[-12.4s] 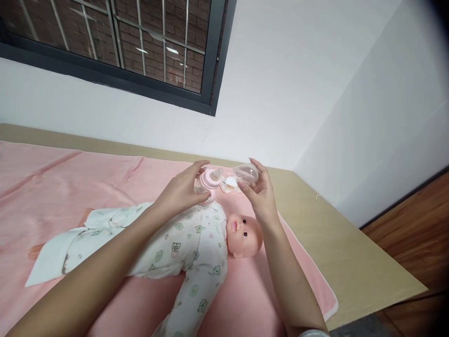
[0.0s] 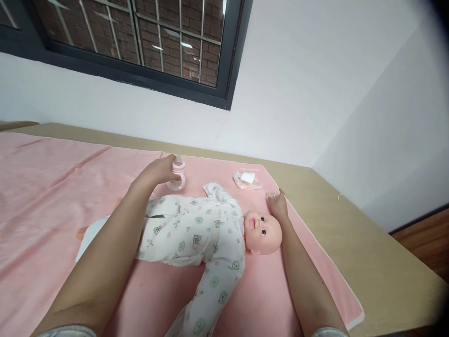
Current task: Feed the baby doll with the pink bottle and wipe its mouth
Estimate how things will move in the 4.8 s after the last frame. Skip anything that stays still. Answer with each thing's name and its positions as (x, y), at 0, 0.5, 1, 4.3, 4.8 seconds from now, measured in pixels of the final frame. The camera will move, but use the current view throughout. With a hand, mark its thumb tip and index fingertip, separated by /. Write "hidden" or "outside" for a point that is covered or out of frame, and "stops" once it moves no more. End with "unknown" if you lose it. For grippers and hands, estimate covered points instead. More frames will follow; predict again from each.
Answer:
pink baby bottle: (177, 175) (173, 178) (169, 180) stops
right hand: (270, 197)/(279, 189) (274, 192)/(283, 191) (277, 191)/(283, 190) unknown

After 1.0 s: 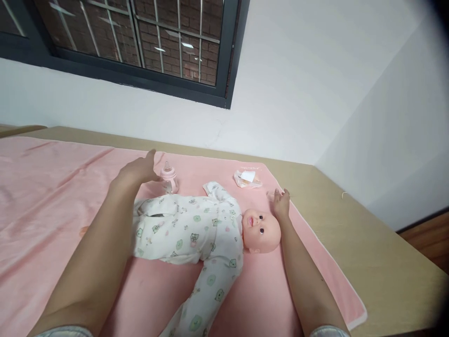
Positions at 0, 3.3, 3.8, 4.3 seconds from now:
pink baby bottle: (168, 181) (168, 181) (168, 181) (173, 171)
left hand: (175, 172)/(153, 151) (236, 167)/(235, 171) (170, 181)/(155, 165) (179, 173)/(174, 161)

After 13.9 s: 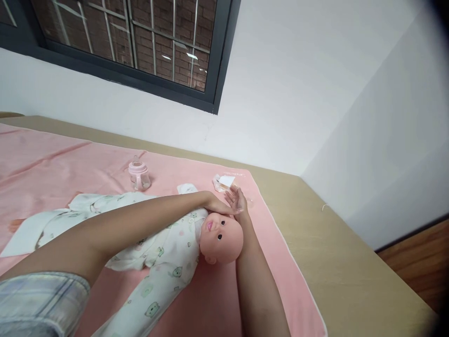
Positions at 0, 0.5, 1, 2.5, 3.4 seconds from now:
white wipe: (227, 181) (227, 181) (224, 197) (194, 193) (196, 229)
left hand: (244, 217)/(232, 233) (219, 181)/(218, 191) (198, 182)/(201, 193) (197, 201)/(202, 196) (198, 225)/(186, 223)
right hand: (238, 187)/(233, 187) (236, 187)/(231, 186) (231, 189)/(231, 192) (196, 189)/(197, 175) (224, 201)/(227, 197)

